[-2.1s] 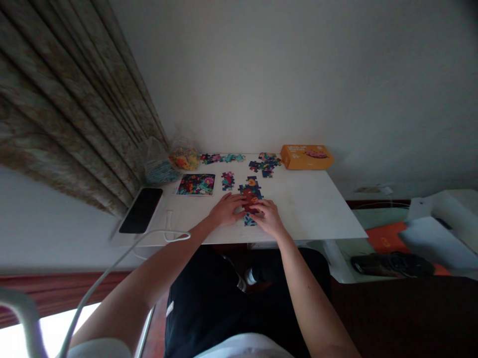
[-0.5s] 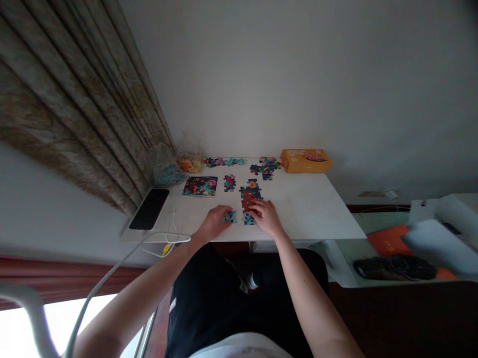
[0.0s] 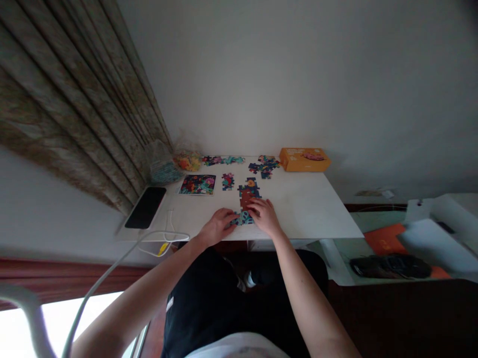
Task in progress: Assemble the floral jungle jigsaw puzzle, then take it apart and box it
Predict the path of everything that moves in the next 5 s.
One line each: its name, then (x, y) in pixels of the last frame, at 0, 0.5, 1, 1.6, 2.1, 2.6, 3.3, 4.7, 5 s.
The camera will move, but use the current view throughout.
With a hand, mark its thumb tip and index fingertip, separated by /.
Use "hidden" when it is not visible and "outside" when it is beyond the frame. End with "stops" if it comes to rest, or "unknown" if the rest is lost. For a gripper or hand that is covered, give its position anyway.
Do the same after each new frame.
red and teal puzzle piece: (228, 181) (228, 181) (228, 181) (228, 180) (251, 195) (256, 203) (236, 204) stops
left hand: (235, 224)/(240, 218) (239, 234)/(246, 225) (239, 232)/(245, 224) (231, 185)/(226, 179) (246, 201)/(247, 194) (244, 224)/(248, 215) (242, 232)/(246, 221) (241, 230)/(244, 217) (238, 215)/(243, 209)
right hand: (250, 209)/(246, 207) (249, 209)/(245, 207) (249, 209)/(245, 207) (248, 209)/(246, 208) (256, 202)/(258, 196) (259, 202)/(264, 207) (235, 204)/(232, 199) (250, 202)/(249, 196) (250, 202)/(249, 196)

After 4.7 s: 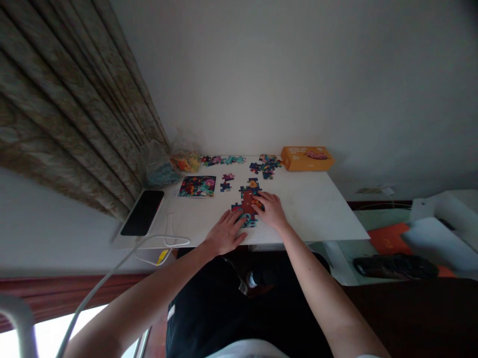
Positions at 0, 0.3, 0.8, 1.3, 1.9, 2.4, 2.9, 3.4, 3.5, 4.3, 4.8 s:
blue puzzle piece: (225, 186) (225, 186) (225, 186) (227, 184) (226, 185) (241, 185) (261, 195) (268, 192) (269, 192) (263, 199) (264, 199)
left hand: (244, 234)/(247, 220) (241, 219)/(245, 212) (227, 190)/(227, 180) (227, 192)/(225, 182) (226, 192)/(223, 183) (246, 189)/(244, 184) (254, 196)/(260, 189) (244, 223)/(249, 209) (245, 224)/(251, 210) stops
right hand: (252, 205)/(251, 198) (252, 204)/(251, 198) (253, 201)/(253, 197) (253, 202)/(254, 197) (253, 202)/(254, 197) (260, 195)/(261, 193) (263, 196)/(262, 195) (270, 193)/(271, 191) (271, 193)/(272, 190) (267, 197)/(265, 196) (263, 200)/(260, 196)

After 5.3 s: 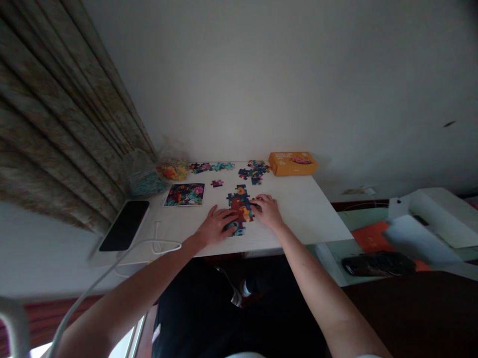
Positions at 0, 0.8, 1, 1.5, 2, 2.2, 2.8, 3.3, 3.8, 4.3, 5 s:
navy and teal puzzle piece: hidden hidden hidden hidden hidden hidden (247, 175) (224, 178) stops
left hand: (234, 226)/(239, 217) (215, 186)/(216, 178) (216, 186)/(218, 181) (251, 185)/(253, 178) (255, 183)/(257, 176) (255, 183)/(255, 176) (251, 181)/(252, 177) (227, 179)/(223, 178) (236, 210)/(238, 200) stops
right hand: (251, 205)/(249, 202) (252, 204)/(251, 200) (252, 204)/(251, 200) (250, 205)/(251, 202) (253, 201)/(254, 197) (254, 201)/(254, 196) (254, 201)/(255, 197) (254, 201)/(255, 197) (254, 202)/(255, 199) (247, 184)/(247, 180) (242, 176)/(243, 168)

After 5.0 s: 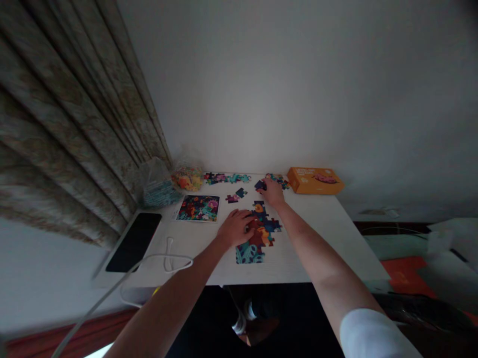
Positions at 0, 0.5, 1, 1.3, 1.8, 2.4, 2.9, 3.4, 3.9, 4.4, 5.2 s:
plain dark blue puzzle piece: (260, 186) (264, 198) (248, 213) (245, 211) (241, 207) stops
dark red floral puzzle piece: hidden hidden hidden hidden hidden hidden hidden (212, 175) (220, 186) (236, 224) (240, 224)
left hand: (252, 228)/(256, 219) (241, 211)/(243, 204) (242, 212)/(243, 215) (240, 211)/(241, 214) (234, 206)/(235, 206) (236, 204)/(238, 200) (215, 182)/(215, 175) (215, 177)/(214, 174) (227, 188)/(221, 181) (241, 224)/(239, 216) (240, 224)/(240, 218)
right hand: (259, 189)/(260, 181) (263, 199)/(268, 198) (250, 214)/(253, 215) (259, 200)/(260, 204) (261, 202)/(261, 204) (256, 208)/(258, 201) (257, 205)/(259, 202) (257, 205)/(260, 202) (257, 204)/(260, 202) (257, 205)/(260, 202) (243, 230)/(238, 218)

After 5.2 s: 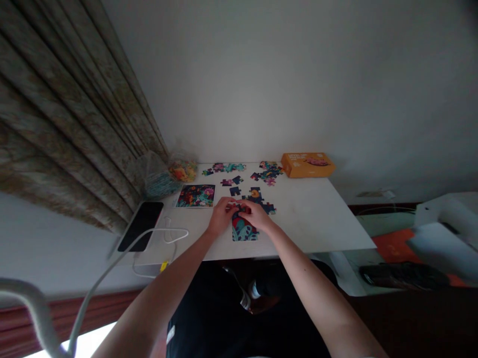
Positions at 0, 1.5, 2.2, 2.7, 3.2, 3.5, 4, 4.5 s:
navy puzzle piece with pink detail: hidden (256, 175) (256, 175) (255, 176) (255, 179) (249, 187) (238, 201) (238, 203)
left hand: (236, 207)/(236, 202) (235, 226)/(240, 215) (237, 229)/(241, 219) (237, 230)/(241, 220) (240, 232)/(244, 217) (241, 236)/(245, 223) (239, 235)/(245, 223) (238, 228)/(242, 213)
right hand: (239, 213)/(234, 203) (241, 220)/(236, 213) (249, 199)/(246, 198) (253, 179)/(254, 169) (256, 180)/(254, 174) (247, 189)/(244, 184) (239, 204)/(234, 197) (253, 198)/(251, 196)

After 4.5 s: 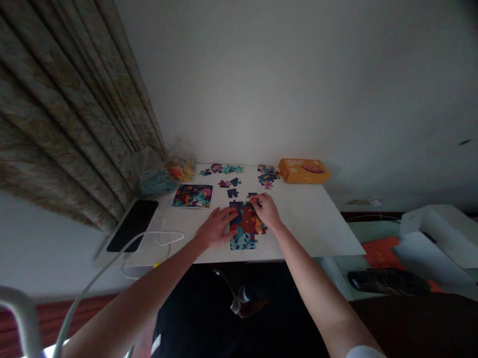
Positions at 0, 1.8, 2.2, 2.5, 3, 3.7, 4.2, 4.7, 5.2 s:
teal leaf-pattern puzzle piece: (236, 244) (236, 244) (236, 244) (236, 244) (236, 244) (235, 243) (225, 248) stops
partly assembled jungle puzzle: (247, 222) (247, 222) (247, 222) (247, 222) (247, 222) (246, 222) (237, 225) stops
bunch of loose floral puzzle pieces: (267, 180) (267, 180) (267, 180) (267, 180) (267, 180) (267, 180) (267, 180) (267, 180) (248, 179)
left hand: (234, 231)/(239, 216) (233, 195)/(229, 189) (235, 194)/(232, 191) (232, 196)/(233, 193) (233, 198)/(235, 196) (246, 222)/(250, 209) (236, 223)/(242, 211) stops
right hand: (251, 201)/(249, 199) (251, 217)/(249, 211) (251, 217)/(249, 211) (251, 217)/(249, 211) (251, 217)/(249, 211) (254, 213)/(252, 206) (257, 212)/(255, 208) (264, 194)/(264, 189) (249, 184)/(250, 178)

